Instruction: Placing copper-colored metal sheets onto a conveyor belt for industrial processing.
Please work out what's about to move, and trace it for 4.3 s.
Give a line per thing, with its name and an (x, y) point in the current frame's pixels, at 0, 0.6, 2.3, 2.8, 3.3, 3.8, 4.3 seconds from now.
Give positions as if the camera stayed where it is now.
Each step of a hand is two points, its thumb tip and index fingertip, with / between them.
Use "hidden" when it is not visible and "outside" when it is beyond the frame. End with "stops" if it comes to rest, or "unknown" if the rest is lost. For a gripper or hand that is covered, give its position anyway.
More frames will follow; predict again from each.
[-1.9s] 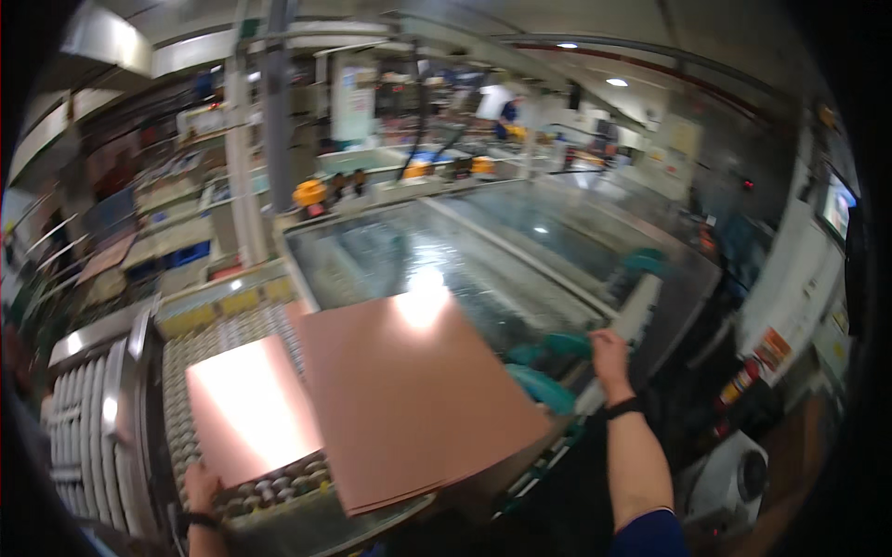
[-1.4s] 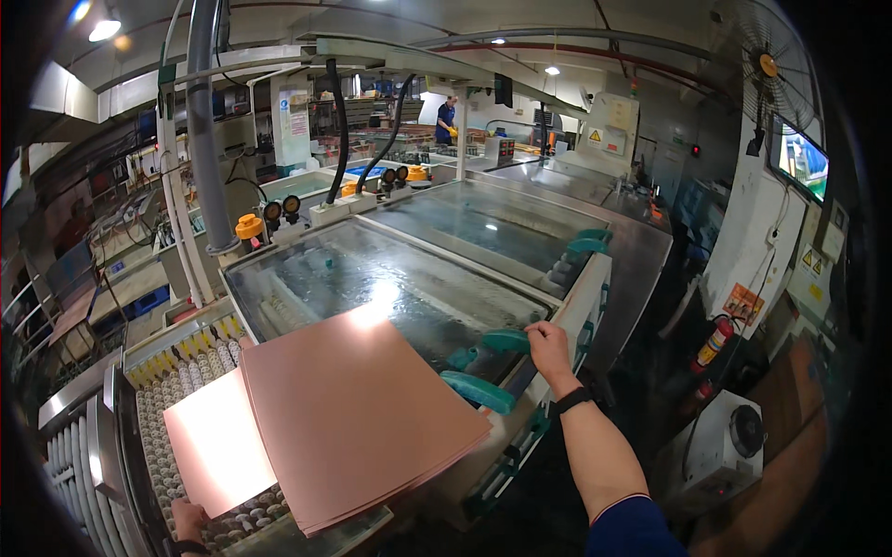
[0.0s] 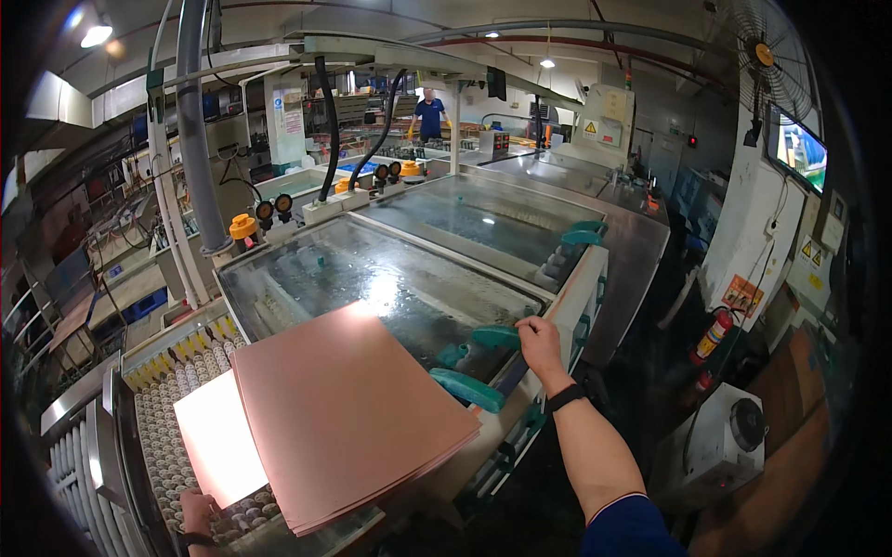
left hand: (209, 499)/(210, 501) (233, 497)/(231, 496) (570, 333)/(563, 330) (603, 258)/(600, 254) (593, 231)/(587, 226) (580, 232)/(574, 236) (581, 230)/(576, 232)
right hand: (523, 326)/(518, 326) (540, 321)/(536, 322) (688, 327)/(683, 332) (701, 268)/(698, 269) (673, 189)/(670, 191) (656, 183)/(655, 187) (651, 180)/(650, 185)

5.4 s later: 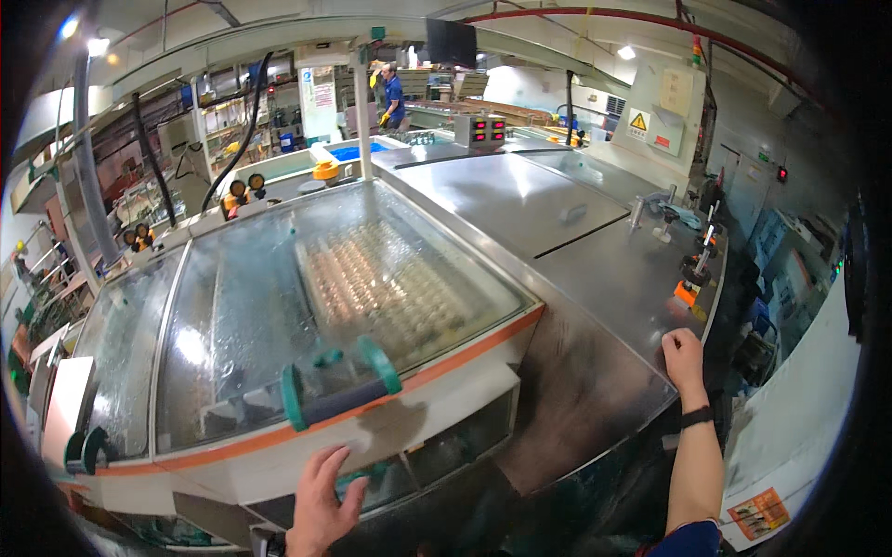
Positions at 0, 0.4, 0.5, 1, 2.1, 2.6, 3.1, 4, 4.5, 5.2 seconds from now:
copper sheet: (67, 408) (67, 408) (67, 408) (67, 408) (64, 417) (54, 415) (47, 411) (39, 371) (67, 382) (74, 380)
left hand: (359, 480)/(347, 454) (137, 528)/(135, 522) (101, 508)/(101, 501) (55, 442)/(49, 434) (59, 455)/(57, 439) (57, 451)/(55, 437) (48, 432)/(49, 423) (46, 403)/(47, 406) (80, 412)/(81, 414) (89, 413)/(89, 414)
right hand: (670, 339)/(670, 341) (673, 369)/(675, 361) (665, 397)/(670, 387) (333, 528)/(341, 515) (83, 438)/(84, 434) (66, 460)/(76, 446) (66, 456)/(71, 451) (93, 443)/(101, 446) (100, 446)/(107, 452) (90, 439)/(100, 445)

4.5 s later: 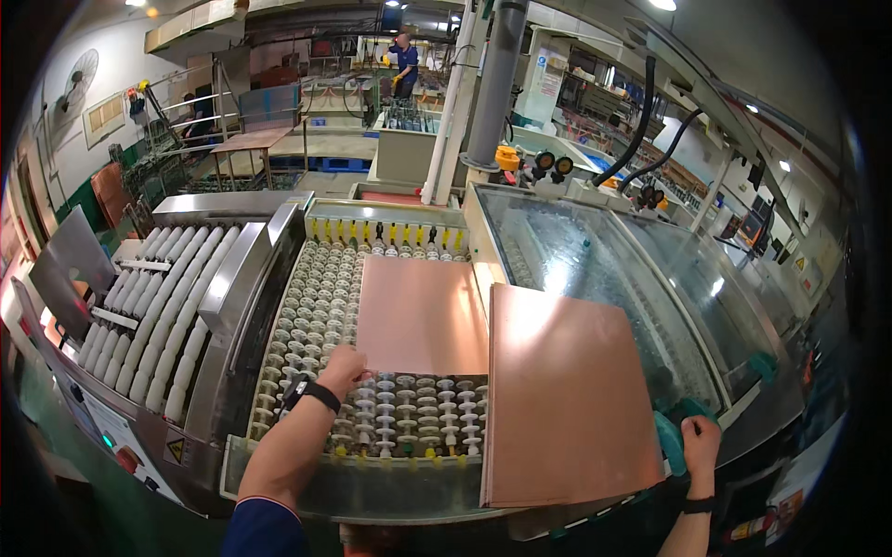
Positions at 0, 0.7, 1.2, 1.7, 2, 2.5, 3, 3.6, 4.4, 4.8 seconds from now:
copper sheet: (424, 315) (451, 315) (557, 350) (557, 350) (557, 350) hidden hidden hidden hidden hidden
copper sheet: (569, 394) (569, 394) (569, 394) (572, 401) (555, 386) (519, 371) (532, 375) (542, 390) (537, 389) (531, 386)
left hand: (369, 358)/(373, 361) (379, 358)/(383, 361) (430, 402)/(432, 398) (510, 488)/(486, 446) (434, 439)/(435, 442) (382, 409)/(388, 424) (399, 426)/(403, 434) (412, 430)/(421, 431) (406, 411)/(400, 422) (408, 407)/(419, 404)
right hand: (687, 423)/(689, 425) (676, 420)/(674, 424) stops

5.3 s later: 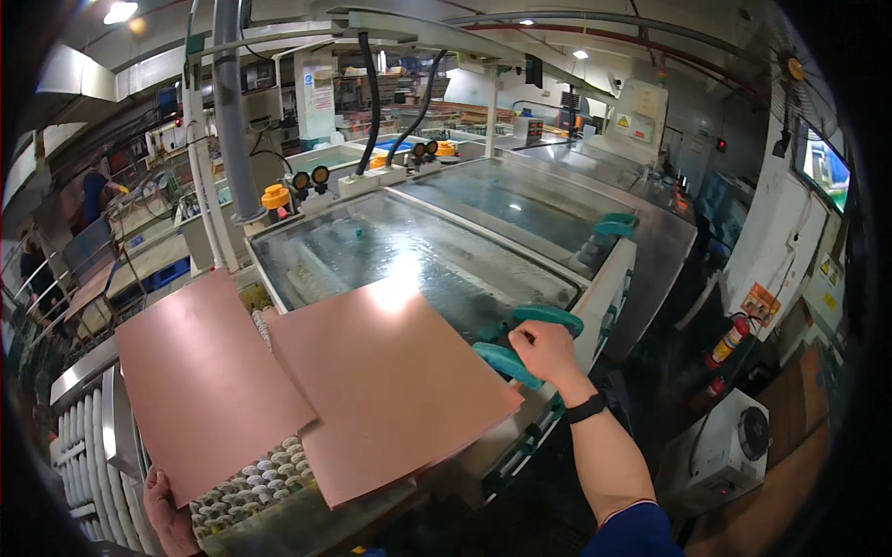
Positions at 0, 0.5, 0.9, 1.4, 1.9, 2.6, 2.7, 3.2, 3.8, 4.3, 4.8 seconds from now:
copper sheet: (209, 383) (216, 435) (228, 422) (254, 403) (264, 404) (248, 406) (241, 408) (259, 401) (280, 395) (345, 380) (345, 380)
copper sheet: (387, 383) (387, 383) (387, 383) (387, 383) (387, 383) (387, 383) (387, 383) (387, 383) (387, 383) (381, 382) (351, 380)
left hand: (161, 469)/(166, 454) (203, 494)/(206, 490) (226, 475)/(231, 475) (229, 478)/(233, 480) (232, 460)/(233, 468) (245, 456)/(247, 469) (246, 454)/(248, 467) (250, 458)/(251, 467) (255, 448)/(259, 447) (341, 498)/(318, 470) (249, 471)/(256, 470)
right hand: (514, 334)/(517, 338) (529, 333)/(534, 336) (536, 326)/(541, 328) (515, 334)/(519, 335) (520, 334)/(523, 338) (533, 330)/(538, 332) (533, 328)/(539, 331) (520, 338)/(525, 335) (516, 336)/(518, 339) (512, 336)/(516, 343) (506, 340)/(512, 346)

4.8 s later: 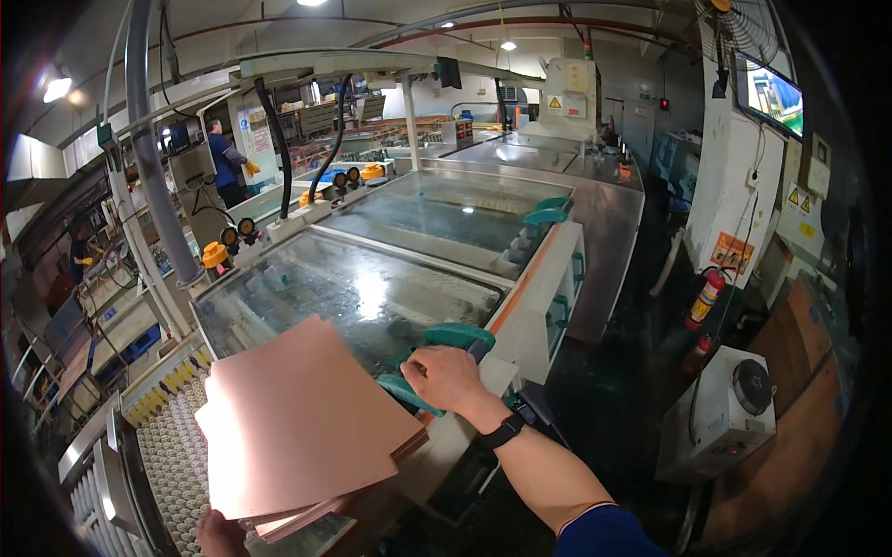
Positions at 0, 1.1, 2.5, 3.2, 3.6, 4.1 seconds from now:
copper sheet: (293, 421) (258, 417) (256, 419) (160, 434) (195, 456) (209, 438)
left hand: (212, 512)/(220, 511) (203, 504)/(206, 509) (205, 506)/(205, 511) (151, 512)/(151, 504) (190, 517)/(192, 512) (204, 499)/(208, 495)
right hand: (406, 366)/(418, 370) (413, 362)/(423, 367) (418, 359)/(426, 361) (420, 359)/(427, 361) (438, 351)/(448, 353) (445, 349)/(453, 350)

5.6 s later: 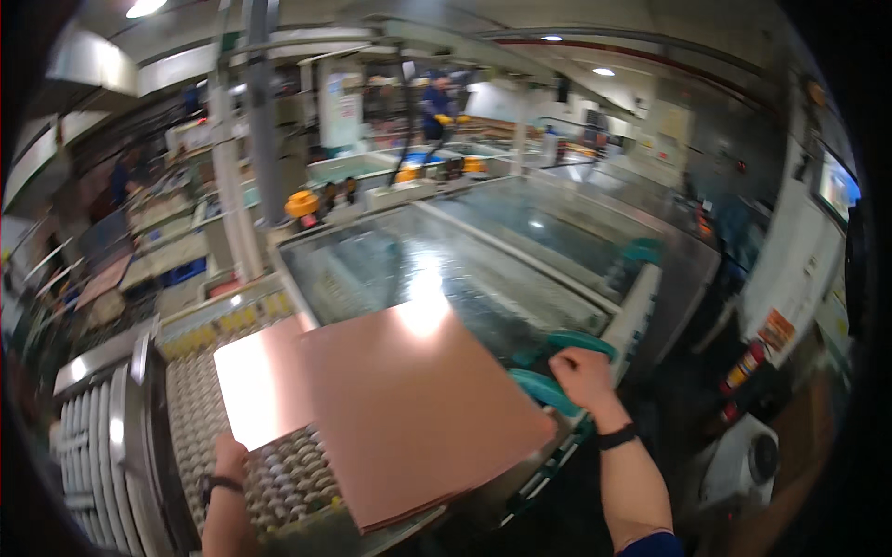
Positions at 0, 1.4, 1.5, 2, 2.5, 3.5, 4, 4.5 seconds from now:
copper sheet: (275, 380) (327, 382) (327, 382) (327, 382) hidden hidden hidden hidden
copper sheet: (415, 407) (412, 403) (414, 403) (414, 398) (401, 395) (385, 392) (392, 392) (395, 391)
left hand: (245, 431)/(247, 439) (360, 511)/(337, 481) (365, 513)/(337, 481) (349, 508)/(349, 519) (324, 495)/(324, 503) (283, 478)/(284, 485) (306, 492)/(288, 470) (288, 472)/(285, 457)
right hand: (555, 361)/(557, 362) (550, 362)/(552, 369) (549, 362)/(551, 369) (547, 363)/(550, 370) (545, 363)/(548, 370) (547, 362)/(552, 371) (495, 439)/(507, 431) (478, 461)/(485, 430)

